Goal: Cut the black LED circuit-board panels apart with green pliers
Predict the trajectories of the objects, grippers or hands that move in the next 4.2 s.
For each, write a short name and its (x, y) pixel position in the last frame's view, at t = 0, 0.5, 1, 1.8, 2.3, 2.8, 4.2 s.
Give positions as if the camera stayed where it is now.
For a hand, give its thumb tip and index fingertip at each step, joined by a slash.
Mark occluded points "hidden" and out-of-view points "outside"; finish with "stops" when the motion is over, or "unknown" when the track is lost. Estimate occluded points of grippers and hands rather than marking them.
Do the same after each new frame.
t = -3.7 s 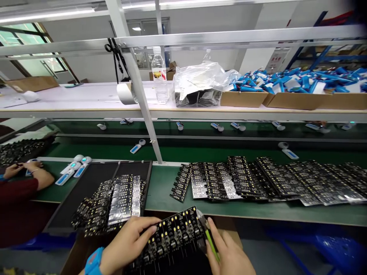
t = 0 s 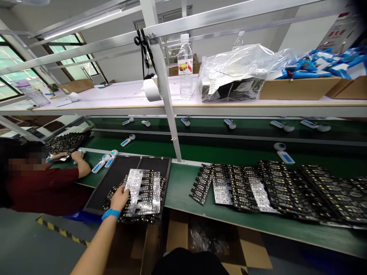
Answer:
green-handled cutting pliers: hidden hidden hidden (232, 269) (245, 259) outside (234, 257)
black LED circuit-board panel: (133, 192) (141, 193) stops
black LED circuit-board panel: (202, 184) (204, 182) (194, 218) (186, 271) (187, 250) (183, 260) (179, 240)
left hand: (129, 184)/(126, 183) (202, 189)/(196, 183) (188, 213)/(183, 207) (177, 259)/(171, 247) (178, 239)/(173, 230) (175, 242)/(171, 236) (195, 251)/(188, 248)

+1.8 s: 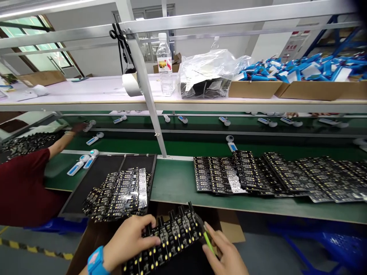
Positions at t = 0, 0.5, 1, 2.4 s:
green-handled cutting pliers: (207, 239) (218, 230) (213, 245) (207, 228)
black LED circuit-board panel: (165, 243) (166, 226) (163, 236) (159, 219)
left hand: (160, 239)/(154, 231) (160, 223)/(156, 216) (158, 226)/(154, 222) (175, 229)/(170, 229)
right hand: (207, 244)/(205, 223) (219, 241)/(216, 220) (219, 252)/(214, 228) (203, 231)/(203, 213)

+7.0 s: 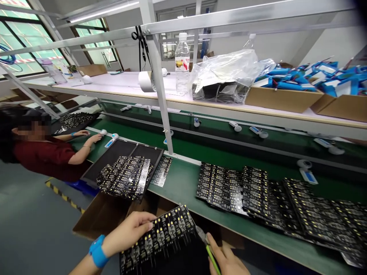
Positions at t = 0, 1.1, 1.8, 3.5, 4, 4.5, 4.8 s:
green-handled cutting pliers: hidden (211, 222) (205, 231) hidden (223, 235) (218, 237) (222, 247)
black LED circuit-board panel: (158, 241) (164, 211) (159, 218) (172, 170) stops
black LED circuit-board panel: (204, 181) (204, 181) (204, 181) (202, 177) (183, 234) (175, 239) (174, 236)
left hand: (154, 223)/(161, 220) (174, 219)/(184, 238) (175, 220)/(184, 234) (200, 178)/(197, 173) (177, 219)/(173, 223) (167, 223)/(164, 228) (166, 221)/(164, 226)

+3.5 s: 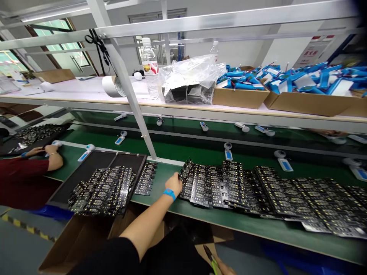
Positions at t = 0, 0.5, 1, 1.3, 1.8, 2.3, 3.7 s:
green-handled cutting pliers: hidden (203, 234) (198, 237) (203, 247) (200, 247) (193, 231) (190, 238)
black LED circuit-board panel: (186, 178) (163, 243) (154, 251) (153, 248) (148, 244) (139, 197) (139, 213)
left hand: (183, 180)/(180, 176) (155, 228)/(152, 234) (145, 236)/(143, 242) (145, 233)/(143, 240) (139, 226)/(137, 232) (146, 213)/(147, 203) (163, 221)/(165, 223)

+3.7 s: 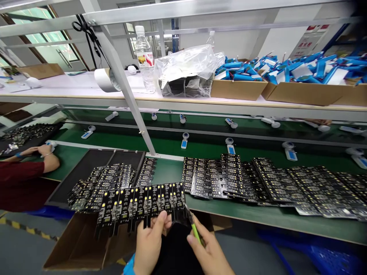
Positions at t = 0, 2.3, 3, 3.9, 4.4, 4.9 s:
green-handled cutting pliers: (193, 227) hidden (205, 218) (209, 250) (202, 227) (195, 222)
black LED circuit-board panel: (142, 206) (147, 172) stops
black LED circuit-board panel: (188, 175) (181, 173) (167, 224) (162, 241) (132, 206) (144, 223)
left hand: (167, 213)/(168, 214) (178, 178)/(175, 175) (146, 227)/(160, 213) (150, 235)/(158, 223) (146, 207)/(145, 214) (166, 222)/(177, 240)

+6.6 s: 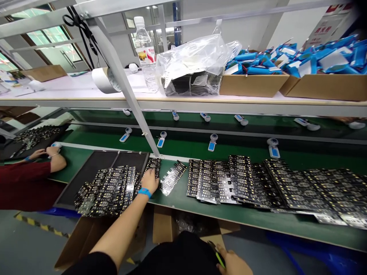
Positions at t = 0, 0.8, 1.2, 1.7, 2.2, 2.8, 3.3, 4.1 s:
green-handled cutting pliers: (218, 256) (214, 231) (210, 238) (214, 251) (212, 238) (203, 228) (202, 227) (207, 236)
black LED circuit-board panel: (151, 173) (150, 181) stops
black LED circuit-board panel: (173, 178) (175, 233) (171, 251) (165, 255) (138, 204) (159, 219) (154, 224) (147, 223)
left hand: (159, 178)/(156, 170) (168, 229)/(158, 224) (166, 248)/(155, 241) (163, 246)/(152, 241) (138, 210)/(132, 206) (170, 227)/(165, 225) (174, 228)/(166, 224) (167, 220)/(161, 224)
right hand: (225, 264)/(217, 245) (214, 239)/(213, 214) (210, 241)/(207, 220) (215, 258)/(209, 234) (213, 245)/(209, 227) (198, 232)/(200, 211) (198, 230)/(201, 211) (208, 240)/(208, 219)

